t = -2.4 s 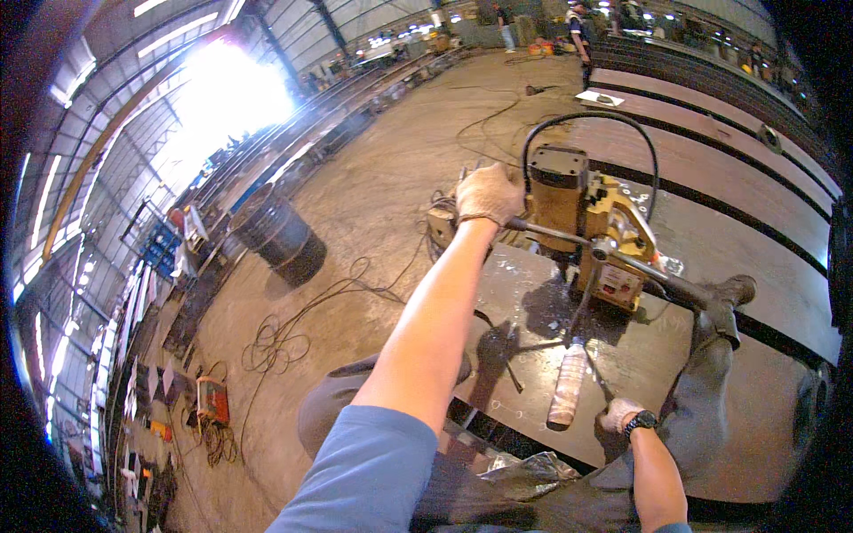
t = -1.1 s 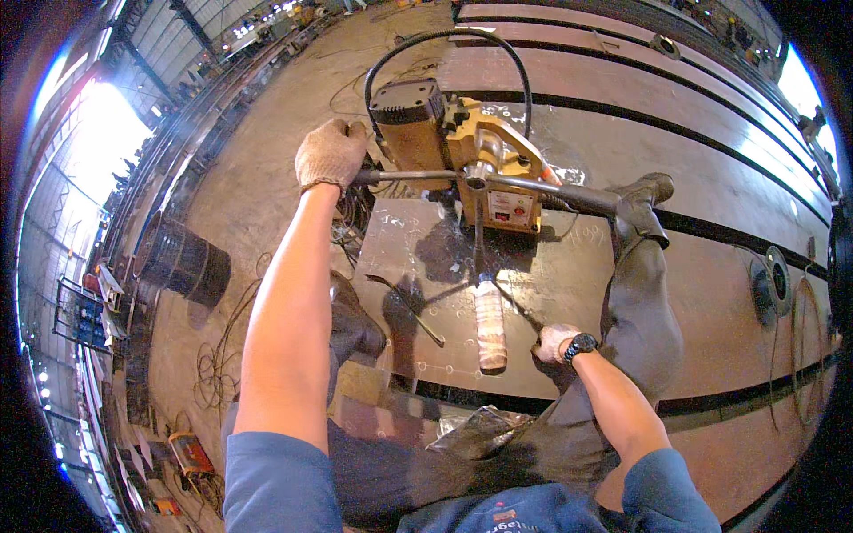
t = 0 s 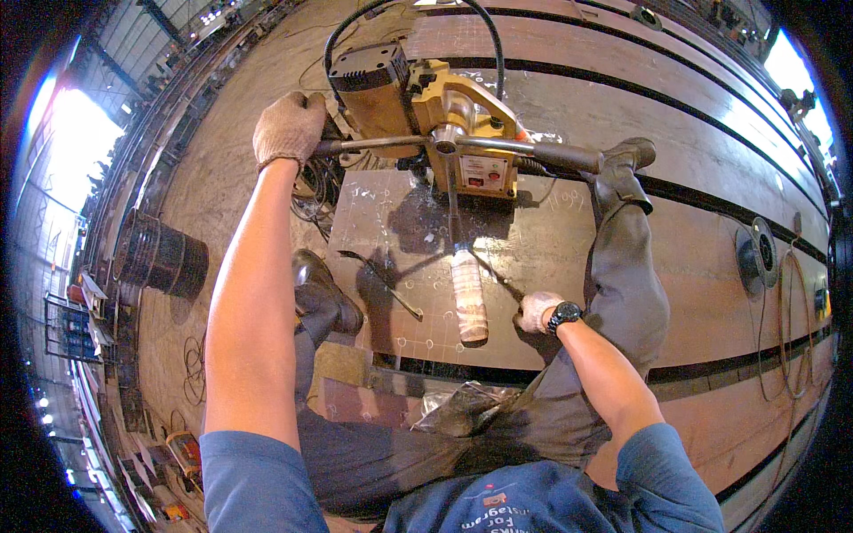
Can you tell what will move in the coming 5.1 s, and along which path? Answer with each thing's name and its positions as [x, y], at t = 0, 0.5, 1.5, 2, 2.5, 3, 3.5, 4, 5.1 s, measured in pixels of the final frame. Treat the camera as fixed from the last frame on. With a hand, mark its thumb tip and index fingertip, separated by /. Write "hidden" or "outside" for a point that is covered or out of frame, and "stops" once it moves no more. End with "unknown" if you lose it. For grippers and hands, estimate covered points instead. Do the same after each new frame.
three-spoke feed handle of yellow magnetic drill: [445, 141] [444, 142] [445, 142] [444, 141] [434, 144] [442, 145] [459, 145] stops
flat dark metal scraper strip: [384, 282] [384, 282] [384, 282] [384, 282] [384, 282] [384, 282] [365, 265] [426, 209] [408, 200]
left hand: [318, 96]/[304, 110] [317, 96]/[302, 110] [319, 96]/[301, 113] [318, 98]/[301, 115] [251, 136]/[280, 118] [509, 174]/[522, 162] [392, 279]/[381, 287] [424, 234]/[421, 230] [413, 238]/[408, 231]
right hand: [519, 319]/[530, 316] [518, 319]/[531, 316] [518, 319]/[531, 316] [518, 320]/[531, 317] [525, 279]/[537, 280] [536, 169]/[559, 160] [496, 217]/[513, 214] [493, 220]/[509, 219] [492, 219]/[501, 191]

